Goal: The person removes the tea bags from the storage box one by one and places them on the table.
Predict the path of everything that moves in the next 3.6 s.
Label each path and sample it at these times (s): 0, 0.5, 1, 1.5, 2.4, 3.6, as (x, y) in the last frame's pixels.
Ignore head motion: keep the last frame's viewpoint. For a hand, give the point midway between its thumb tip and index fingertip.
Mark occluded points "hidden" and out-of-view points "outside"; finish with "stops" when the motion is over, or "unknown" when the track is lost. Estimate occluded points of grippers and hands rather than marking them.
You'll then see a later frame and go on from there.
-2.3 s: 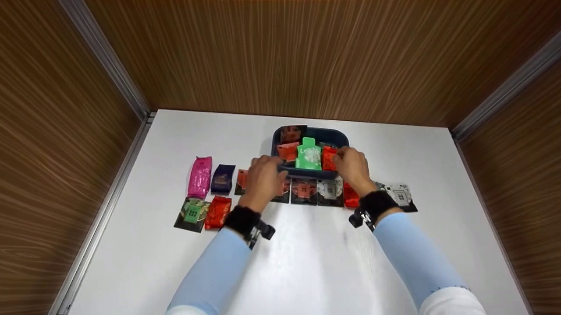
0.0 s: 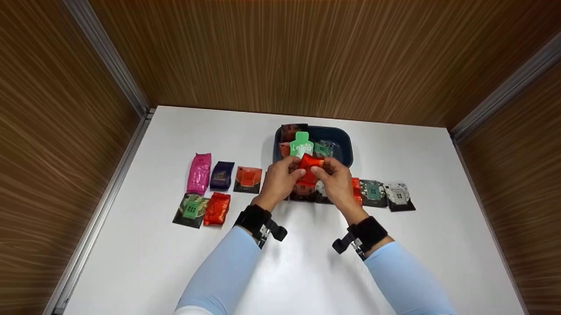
red foil tea packet: (309, 169) (298, 183) (255, 198) (249, 209) (246, 206) (240, 202)
left hand: (308, 163) (296, 175) (255, 192) (245, 202) (256, 205) (305, 147)
right hand: (319, 163) (311, 177) (317, 188) (320, 193) (320, 187) (319, 147)

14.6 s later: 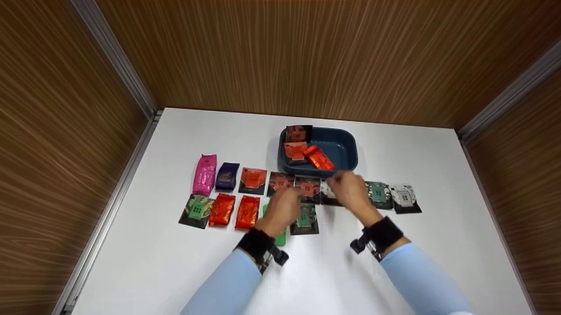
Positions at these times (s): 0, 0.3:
left hand: (306, 196) (308, 162)
right hand: (333, 181) (332, 157)

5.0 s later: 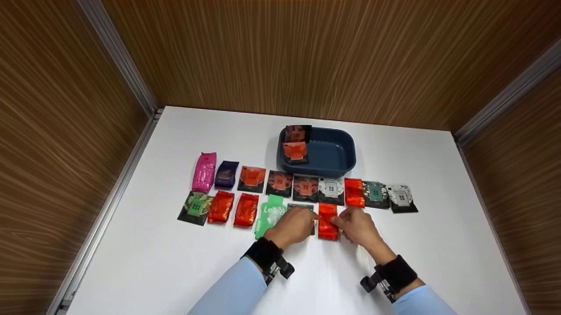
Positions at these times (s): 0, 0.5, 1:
left hand: (320, 220) (309, 173) (302, 149)
right hand: (340, 217) (335, 175) (321, 151)

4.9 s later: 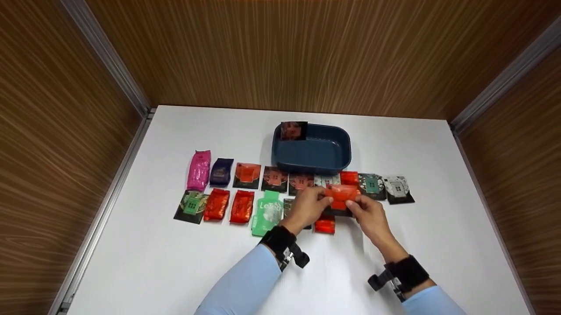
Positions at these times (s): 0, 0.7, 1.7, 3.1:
orange and black tea sachet: (343, 199) (352, 218) (350, 218) (346, 218)
left hand: (336, 196) (336, 221) (336, 215) (293, 143)
right hand: (353, 202) (366, 219) (369, 218) (307, 123)

